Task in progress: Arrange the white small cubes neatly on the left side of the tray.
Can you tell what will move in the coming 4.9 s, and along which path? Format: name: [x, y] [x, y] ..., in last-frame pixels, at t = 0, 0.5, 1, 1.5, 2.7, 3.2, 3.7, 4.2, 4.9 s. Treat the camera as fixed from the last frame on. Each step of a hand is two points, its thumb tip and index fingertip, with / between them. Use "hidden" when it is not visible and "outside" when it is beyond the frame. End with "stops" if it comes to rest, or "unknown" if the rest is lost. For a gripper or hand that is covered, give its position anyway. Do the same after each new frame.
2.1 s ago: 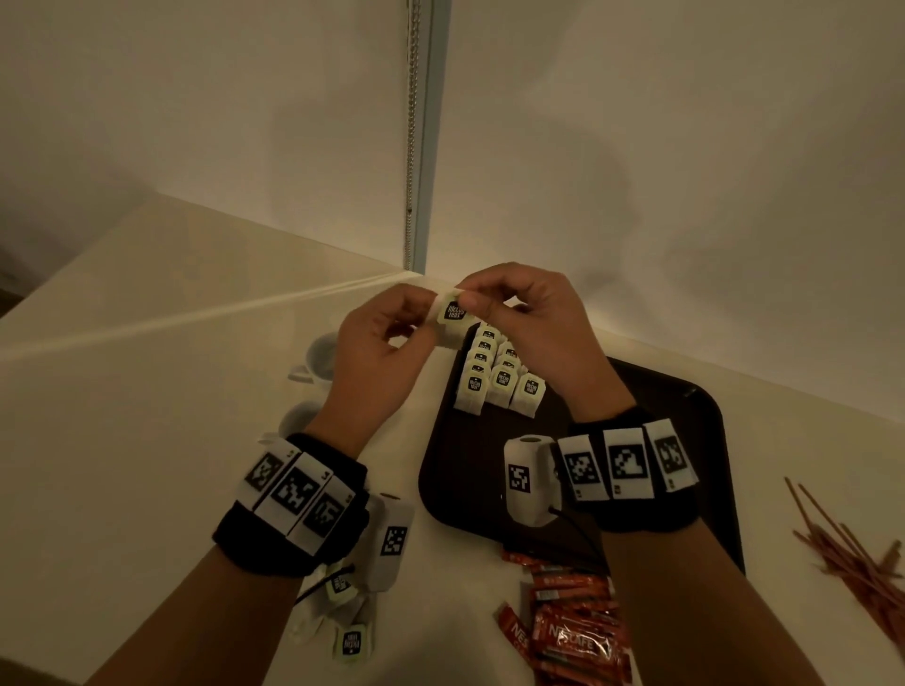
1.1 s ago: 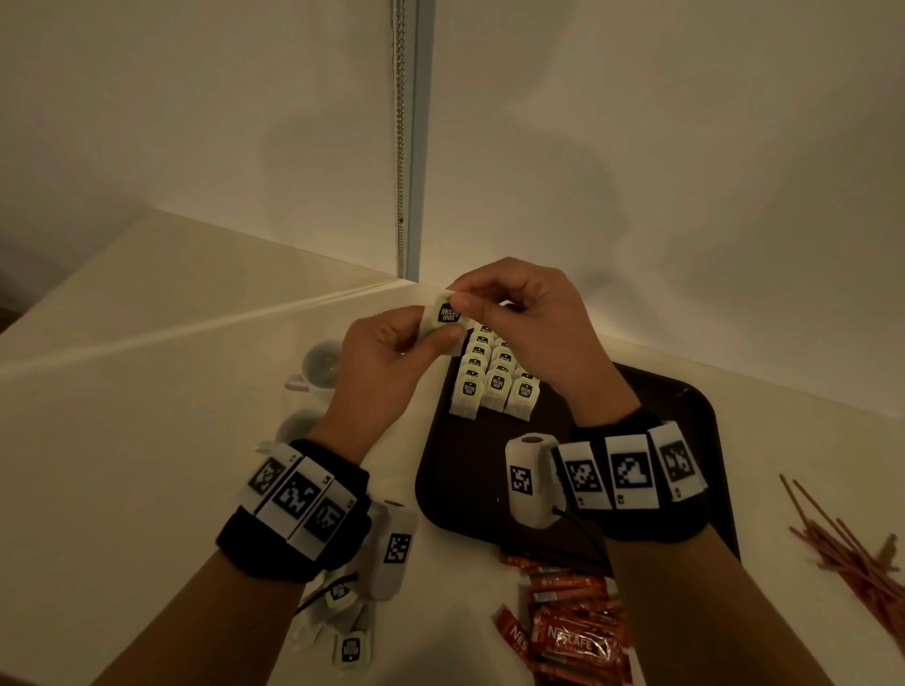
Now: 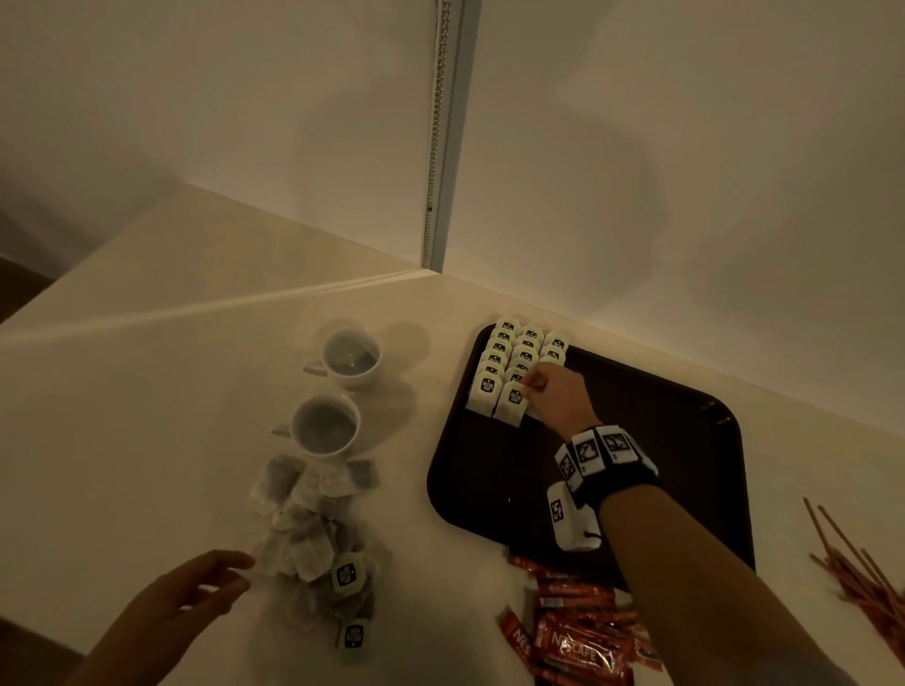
white tea bag with dark label: hidden hidden hidden [364, 526] [445, 459] [455, 418] [466, 409] [466, 413] [520, 369]
white tea bag with dark label: hidden hidden hidden hidden [408, 402] [409, 396] [432, 390] [435, 397] [409, 417]
white tea bag with dark label: hidden hidden hidden hidden [385, 428] [397, 397] [420, 390] [422, 398] hidden
left hand: [240, 592]/[256, 570] [222, 638]/[242, 622] outside/[192, 675] [237, 590]/[255, 563] [379, 381]/[398, 378] [469, 401]/[457, 381] [495, 403]/[498, 389] [508, 412]/[495, 405] [424, 364]/[428, 366]
right hand: [523, 390]/[523, 385] [348, 583]/[333, 518] [339, 594]/[303, 559] [358, 546]/[343, 506] [445, 415]/[436, 421] [476, 386]/[466, 386] [470, 377]/[460, 371] [471, 378]/[462, 375] [539, 338]/[538, 338]

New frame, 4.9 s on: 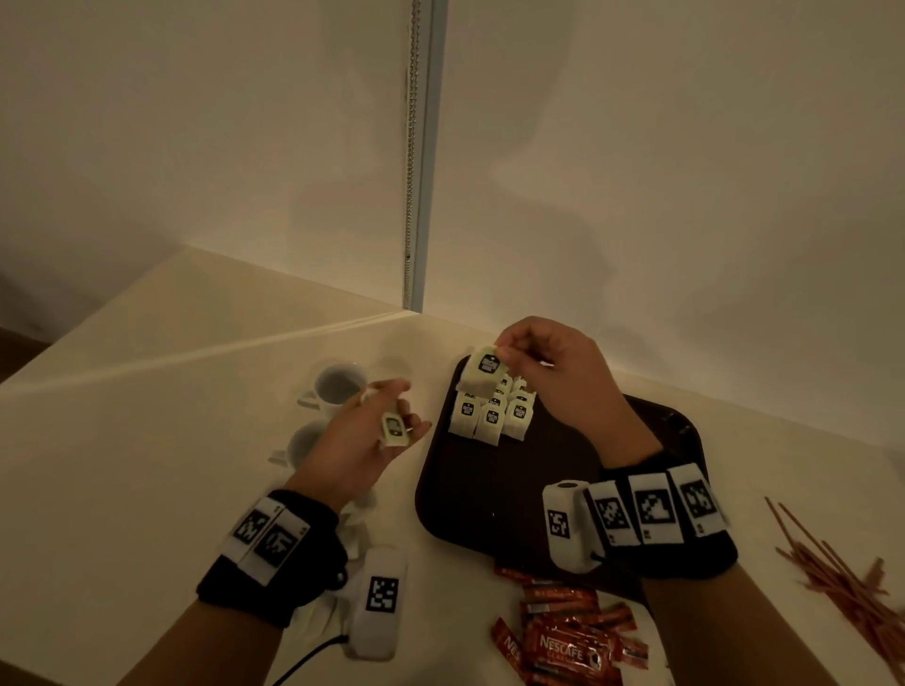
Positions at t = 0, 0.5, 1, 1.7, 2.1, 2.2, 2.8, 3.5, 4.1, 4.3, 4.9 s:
white tea bag with dark label: [482, 372] [517, 444] [514, 427] [516, 417] stops
white tea bag with dark label: [394, 429] [388, 426] [395, 423] [441, 382] [442, 399] [444, 384] [448, 375] [454, 365] [459, 356] [462, 353] [461, 432]
white tea bag with dark label: hidden hidden [371, 420] [414, 399] [392, 371] [395, 378] [398, 359] [409, 350] [413, 365] [403, 373] [373, 391]
left hand: [405, 381]/[409, 383] [374, 372]/[407, 393] [369, 373]/[413, 389] [426, 348]/[456, 373] [436, 370]/[432, 372] [443, 385]/[434, 382] [439, 356]/[442, 360] [450, 344]/[461, 339] [450, 366]/[458, 369] [436, 370]/[438, 353] [357, 346]/[393, 377]
right hand: [499, 350]/[498, 350] [527, 429]/[525, 425] [525, 415]/[524, 412] [447, 367]/[453, 362] [456, 392]/[459, 384] [460, 383]/[467, 379] [456, 362]/[456, 352] [464, 347]/[458, 340] [463, 339]/[461, 336] [473, 339]/[471, 335] [469, 417]/[468, 414]

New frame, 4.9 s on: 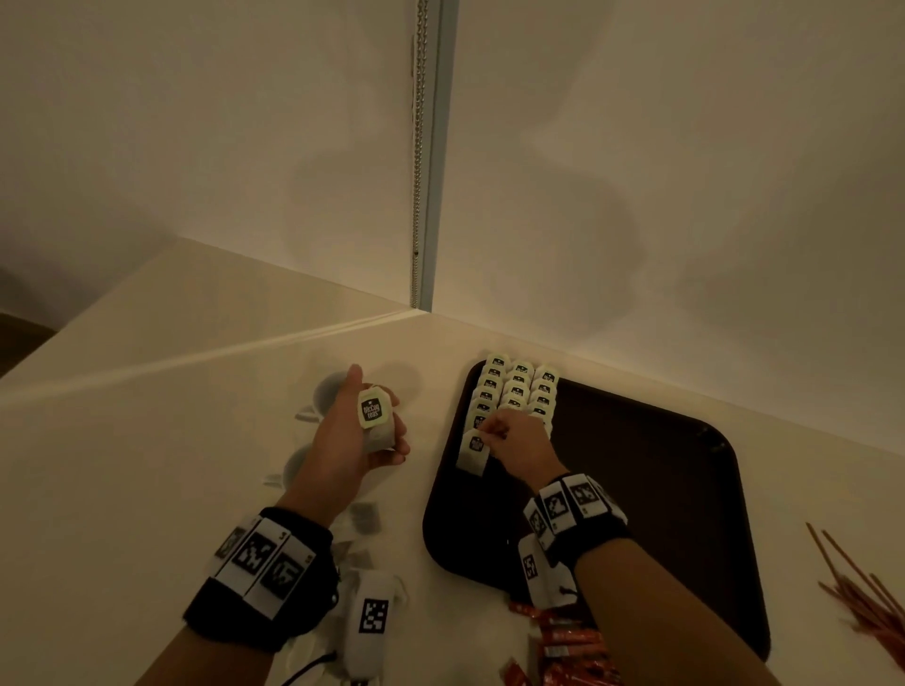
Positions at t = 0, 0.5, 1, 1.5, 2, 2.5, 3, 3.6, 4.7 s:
white tea bag with dark label: [375, 419] [393, 420] [443, 387] [473, 388] [482, 379] [476, 396] [511, 428] [504, 455] [501, 458]
left hand: [358, 367]/[398, 403] [355, 356]/[414, 393] [454, 393]/[457, 371] [475, 395]/[476, 372] [467, 388]/[461, 365] [478, 367]/[493, 384] [457, 475]/[456, 437] [235, 605]/[254, 589] outside
right hand: [483, 433]/[481, 429] [439, 392]/[436, 388] [446, 364]/[443, 362] [481, 360]/[478, 359] [495, 356]/[492, 353] [485, 362]/[474, 355] [524, 406]/[515, 401] [514, 438]/[513, 434] [313, 603]/[302, 530]

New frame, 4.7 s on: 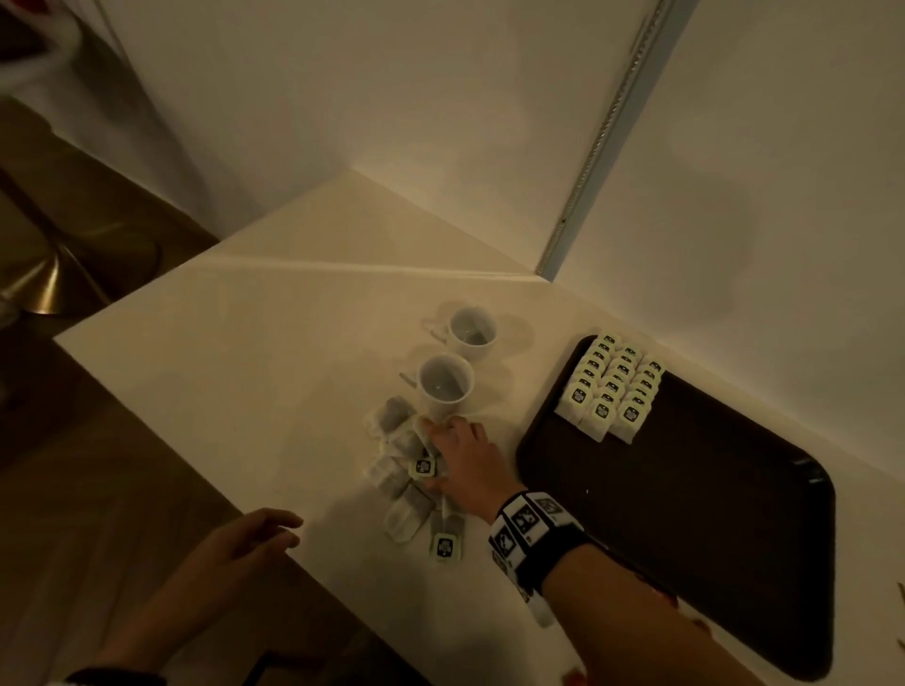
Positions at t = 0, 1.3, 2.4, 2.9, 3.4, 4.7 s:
white tea bag with dark label: hidden [538, 404] [634, 354] [667, 337] [663, 347] [644, 438]
white tea bag with dark label: hidden [526, 370] [609, 330] [628, 314] [644, 325] [562, 359]
white tea bag with dark label: hidden hidden [598, 375] hidden hidden [543, 395]
left hand: [284, 542]/[302, 528] [536, 354]/[552, 352] [633, 315]/[643, 341] [656, 326]/[661, 328] [676, 357]/[683, 336] [554, 317]/[580, 350]
right hand: [420, 476]/[422, 418] [543, 381]/[535, 372] [640, 348]/[644, 358] [672, 323]/[670, 313] [674, 322]/[668, 318] [663, 423]/[654, 418]

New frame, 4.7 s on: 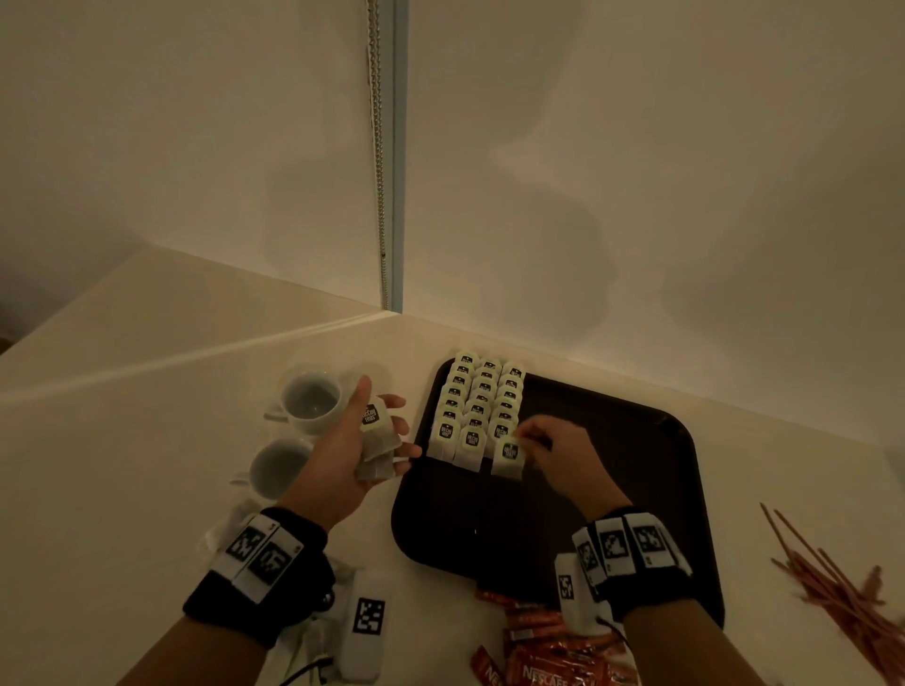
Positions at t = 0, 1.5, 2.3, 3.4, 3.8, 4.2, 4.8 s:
white tea bag with dark label: [376, 426] [421, 372] [443, 392] [438, 447] stops
white tea bag with dark label: [376, 464] [381, 386] [364, 420] [370, 402] [387, 377] [401, 385] [405, 385]
left hand: [367, 376]/[404, 402] [423, 382]/[431, 364] [359, 408]/[363, 397] [368, 397]/[383, 386] [408, 385]/[399, 357] [419, 393]/[419, 382] [417, 395]/[419, 377]
right hand: [520, 438]/[512, 434] [441, 359]/[437, 354] [456, 374]/[448, 368] [428, 395]/[428, 398] [401, 363]/[394, 358] [415, 367]/[408, 358] [421, 373]/[415, 367]

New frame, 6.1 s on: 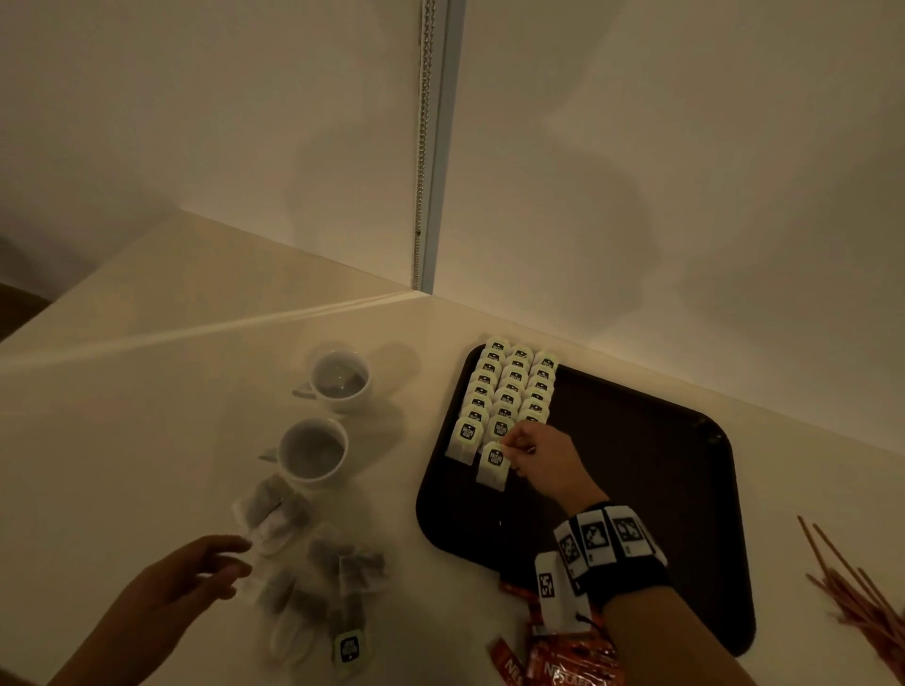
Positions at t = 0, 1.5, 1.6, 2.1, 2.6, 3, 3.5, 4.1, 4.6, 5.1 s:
white tea bag with dark label: [362, 571] [337, 568] [334, 557] [345, 548] [357, 544] [388, 457] [435, 428] [445, 419] [436, 412] [444, 443]
small bunch of white tea bags: [314, 627] hidden hidden [308, 574] [303, 587] [323, 499] [407, 460] [402, 459] [403, 465] [402, 439]
left hand: [227, 578]/[249, 562] [312, 624]/[317, 586] [307, 653]/[314, 610] [306, 630]/[301, 614] [308, 567]/[299, 576] [336, 453]/[362, 453] [407, 400]/[438, 398] [432, 423]/[448, 415] [440, 437]/[453, 437] [451, 465]/[450, 444]
right hand: [503, 449]/[504, 449] [341, 591]/[340, 540] [348, 581]/[340, 525] [358, 563]/[366, 520] [359, 567]/[370, 532] [369, 495]/[390, 452] [419, 454]/[415, 378] [468, 417]/[468, 394] [450, 398]/[449, 390] [440, 445]/[434, 439]

